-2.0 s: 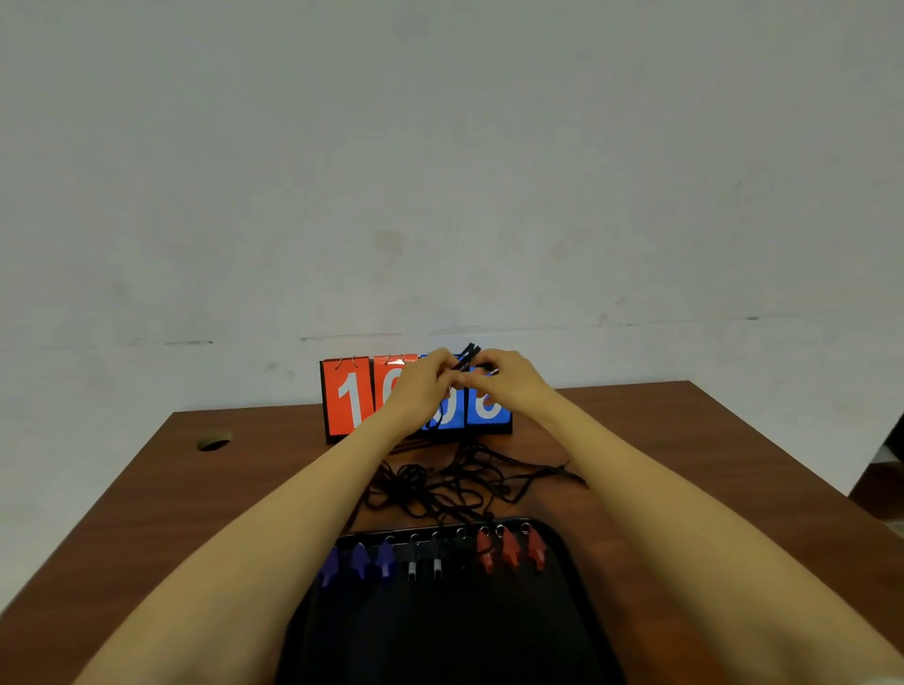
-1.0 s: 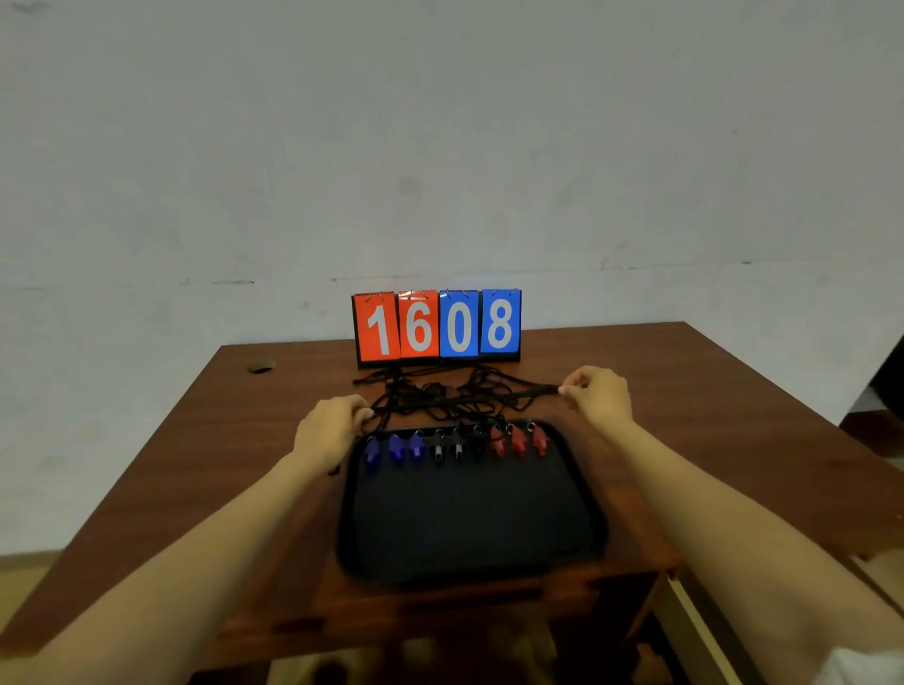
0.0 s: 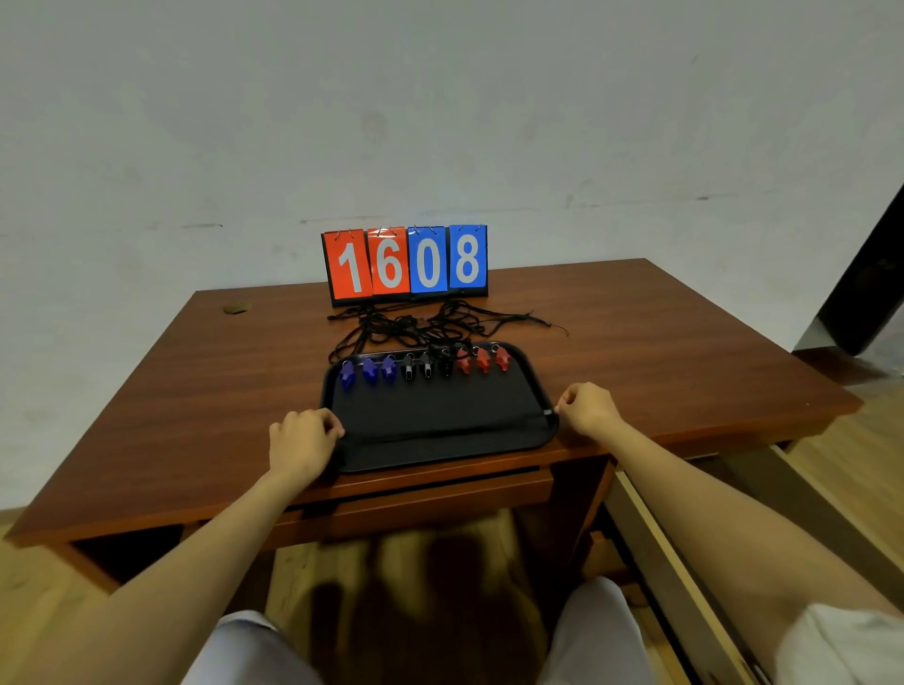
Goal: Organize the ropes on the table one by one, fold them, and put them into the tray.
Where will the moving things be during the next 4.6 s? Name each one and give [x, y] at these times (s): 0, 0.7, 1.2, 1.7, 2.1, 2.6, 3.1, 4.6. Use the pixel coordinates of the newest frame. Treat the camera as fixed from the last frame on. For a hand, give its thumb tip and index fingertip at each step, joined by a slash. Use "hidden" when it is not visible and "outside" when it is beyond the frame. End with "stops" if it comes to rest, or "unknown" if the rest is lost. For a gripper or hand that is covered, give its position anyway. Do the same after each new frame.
black rope lanyard: hidden hidden hidden hidden [482, 308] [485, 317] [466, 251] [429, 298]
left hand: [334, 421]/[339, 431] [349, 431]/[357, 434] [376, 434]/[376, 419] [437, 385]/[435, 361] [459, 318]/[462, 314] [463, 328]/[470, 325] [487, 223]/[479, 210] [343, 305]/[339, 311]
right hand: [563, 404]/[562, 414] [537, 415]/[532, 414] [530, 420]/[524, 404] [519, 367]/[515, 351] [532, 321]/[533, 306] [543, 320]/[543, 317] [492, 201]/[487, 204] [535, 276]/[532, 285]

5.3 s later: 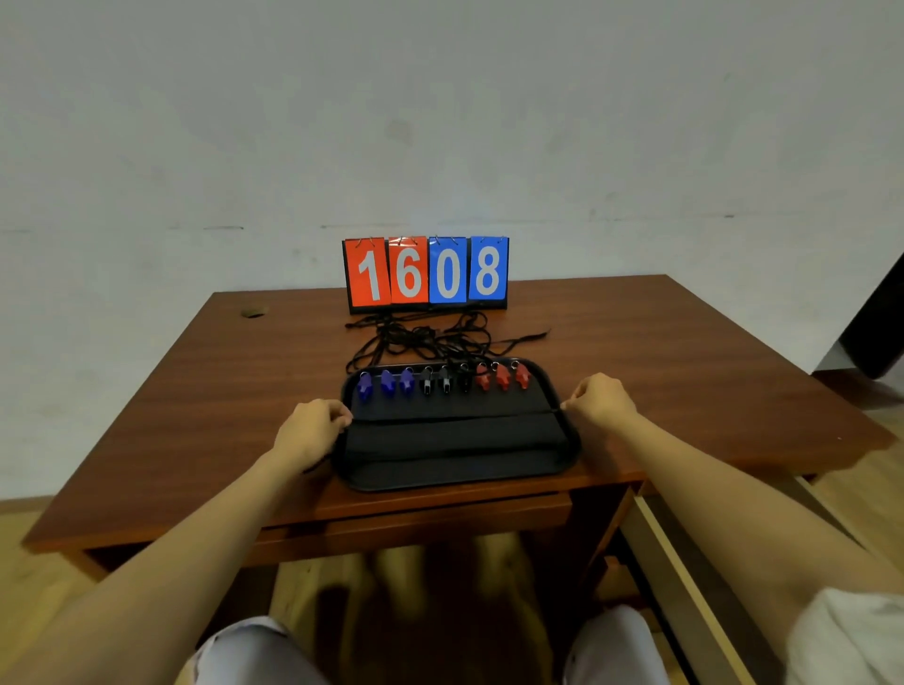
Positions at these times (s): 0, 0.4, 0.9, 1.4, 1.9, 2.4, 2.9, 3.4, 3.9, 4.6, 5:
black rope lanyard: [449, 418] [453, 438] [453, 447] stops
black rope lanyard: hidden hidden hidden hidden hidden hidden hidden [457, 315] [415, 268] [408, 247] [407, 254]
left hand: [342, 415]/[348, 425] [345, 434]/[347, 442] [340, 435]/[348, 446] [369, 441]/[369, 425] [357, 454]/[361, 438] [433, 421]/[427, 407] [436, 345]/[438, 343] [450, 312]/[452, 324] [419, 242]/[425, 246] [377, 253]/[384, 255] [382, 276]/[385, 273]
right hand: [561, 405]/[571, 417] [579, 422]/[578, 432] [574, 423]/[581, 426] [555, 441]/[549, 425] [556, 440]/[550, 423] [492, 410]/[485, 397] [479, 345]/[491, 340] [465, 304]/[467, 313] [444, 275]/[452, 252] [443, 225]/[433, 225] [457, 228]/[436, 202]

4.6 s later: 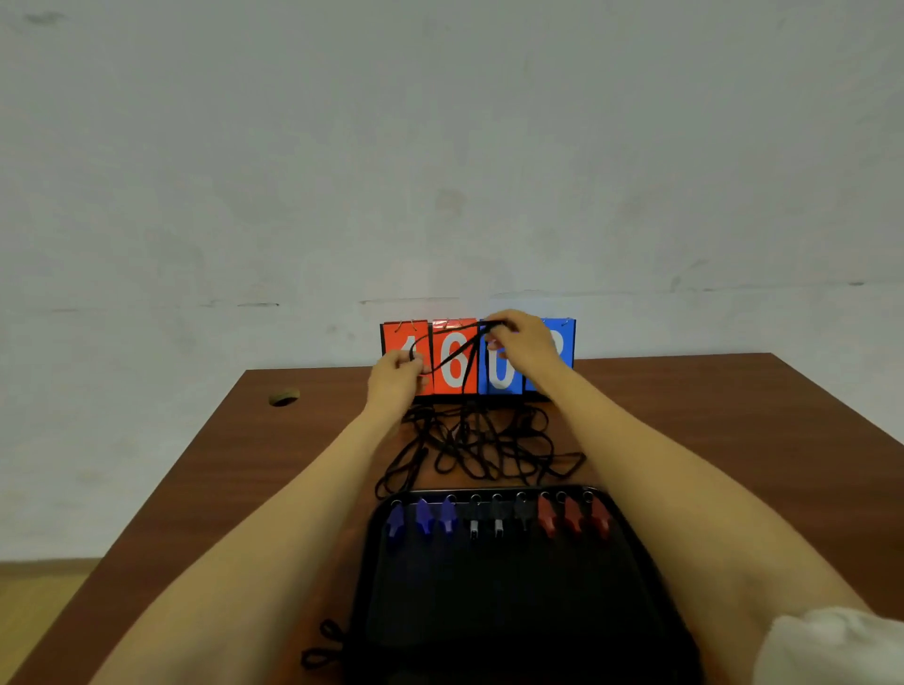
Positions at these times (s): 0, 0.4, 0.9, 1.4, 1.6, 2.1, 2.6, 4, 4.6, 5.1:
black rope lanyard: [455, 353] [453, 360] [464, 330] [495, 365] [485, 330] [468, 377] [460, 466] [502, 637] [503, 637] [505, 629]
left hand: [416, 361]/[424, 362] [421, 386]/[425, 380] [483, 342]/[469, 323] [451, 356]/[464, 363] [472, 306]/[489, 308] [380, 381]/[389, 385] [338, 473]/[348, 470] [371, 622]/[366, 621] [416, 650]/[409, 617] [451, 620]/[444, 576]
right hand: [498, 327]/[486, 324] [516, 331]/[491, 296] [492, 303]/[467, 279] [545, 347]/[536, 307] [498, 362]/[500, 320] [587, 367]/[573, 348] [595, 460]/[593, 454] [661, 627]/[685, 606] [637, 642]/[629, 616] [585, 605]/[579, 567]

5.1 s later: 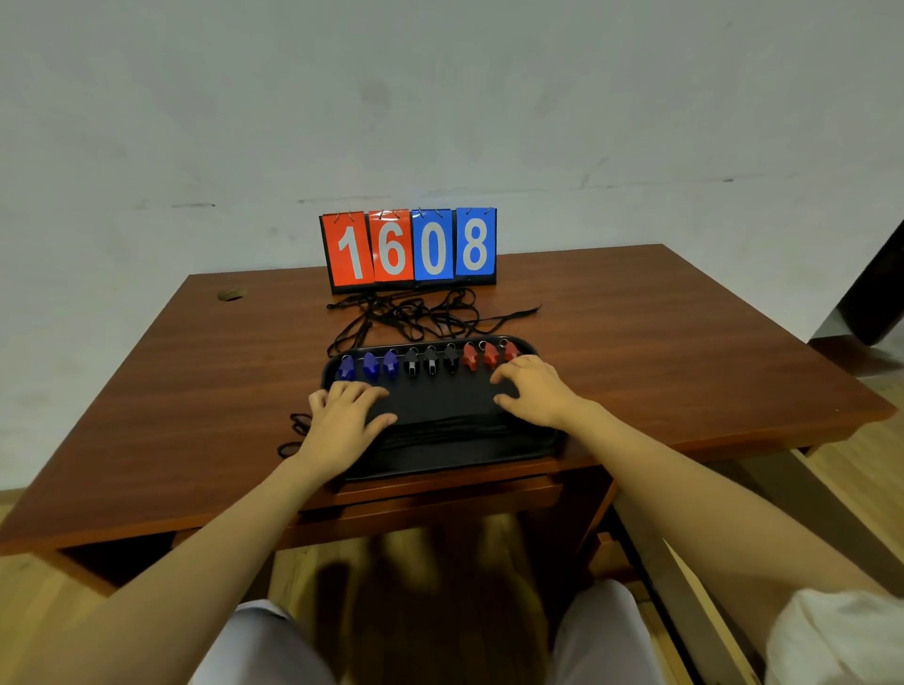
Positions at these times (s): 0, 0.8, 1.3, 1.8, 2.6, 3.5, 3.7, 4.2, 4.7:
black rope lanyard: hidden hidden [409, 309] [409, 236] [398, 186] [426, 375] [431, 401] [437, 417] [439, 416]
left hand: [393, 411]/[387, 388] [406, 312]/[410, 303] [396, 325]/[393, 318] [426, 214]/[419, 198] [313, 223]/[320, 240] [319, 385]/[305, 394] [313, 395]/[314, 407] [320, 409]/[320, 413] [363, 417]/[359, 399]
right hand: [493, 395]/[491, 377] [426, 303]/[425, 296] [431, 295]/[429, 294] [404, 187]/[405, 195] [506, 118]/[489, 134] [544, 344]/[550, 355] [554, 369]/[561, 380] [553, 401]/[561, 408] [534, 401]/[532, 394]

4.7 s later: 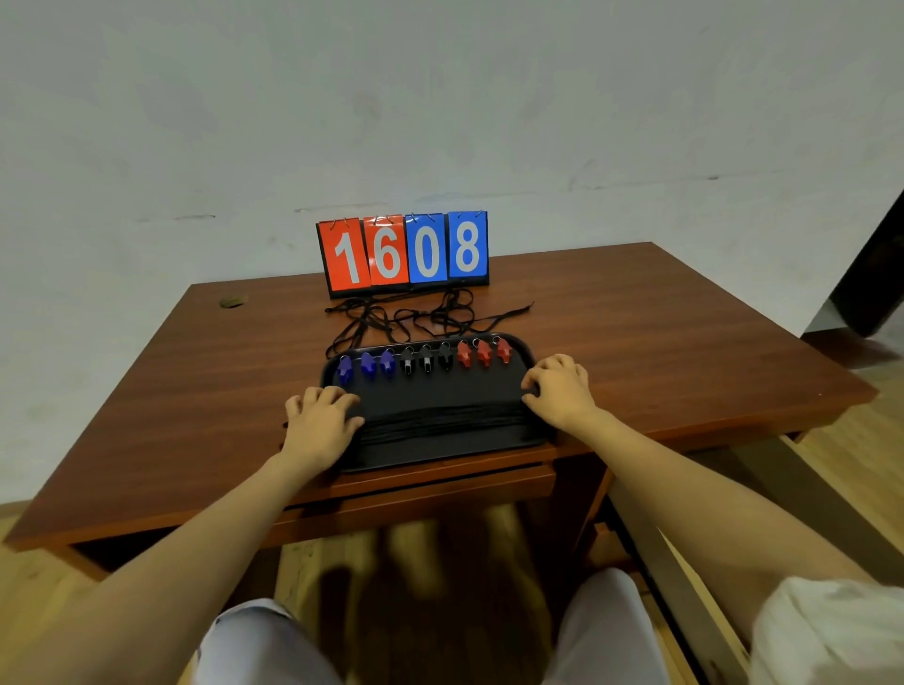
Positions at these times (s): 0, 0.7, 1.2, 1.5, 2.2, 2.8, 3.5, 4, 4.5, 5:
black rope lanyard: [456, 318] [456, 318] [456, 318] [467, 325] [464, 287] [428, 181] [410, 267] [419, 353] [426, 406] [428, 409]
left hand: [360, 412]/[357, 395] [417, 385]/[411, 368] [433, 318]/[440, 312] [442, 314]/[455, 303] [483, 262]/[481, 254] [363, 202]/[364, 217] [304, 280]/[306, 293] [314, 360]/[302, 369] [299, 406]/[315, 398] [317, 414]/[317, 410]
right hand: [525, 392]/[523, 386] [507, 369]/[501, 359] [516, 317]/[505, 299] [521, 307]/[508, 301] [477, 244]/[471, 249] [523, 135]/[518, 138] [538, 234]/[522, 244] [546, 333]/[547, 344] [551, 392]/[550, 399] [561, 393]/[557, 399]

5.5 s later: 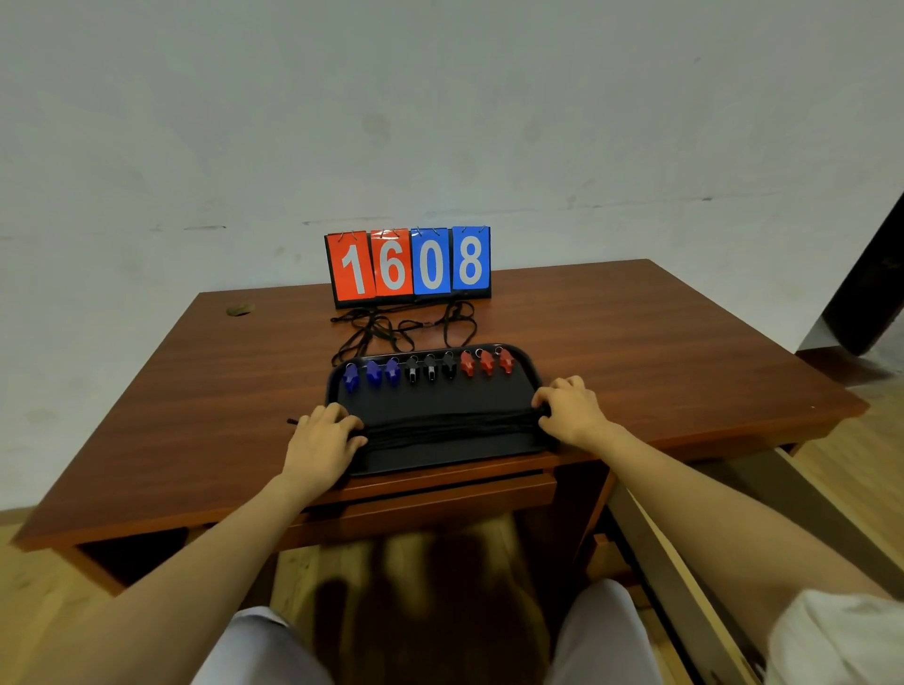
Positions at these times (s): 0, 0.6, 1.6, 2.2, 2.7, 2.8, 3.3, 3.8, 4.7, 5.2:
black rope lanyard: hidden hidden [392, 302] [416, 257] [429, 192] [427, 191] [422, 259] [425, 354] [436, 417] [437, 419]
left hand: [365, 431]/[360, 418] [391, 368]/[389, 358] [383, 333]/[385, 322] [433, 231]/[429, 231] [386, 217]/[386, 225] [377, 210]/[377, 220] [314, 287]/[325, 283] [320, 366]/[317, 371] [312, 420]/[315, 416] [318, 434]/[326, 411]
right hand: [542, 414]/[534, 402] [465, 354]/[459, 345] [443, 299]/[439, 304] [441, 194]/[431, 199] [530, 131]/[521, 129] [534, 140]/[524, 140] [557, 223]/[550, 225] [564, 329]/[557, 330] [567, 402]/[559, 412] [561, 403]/[550, 391]

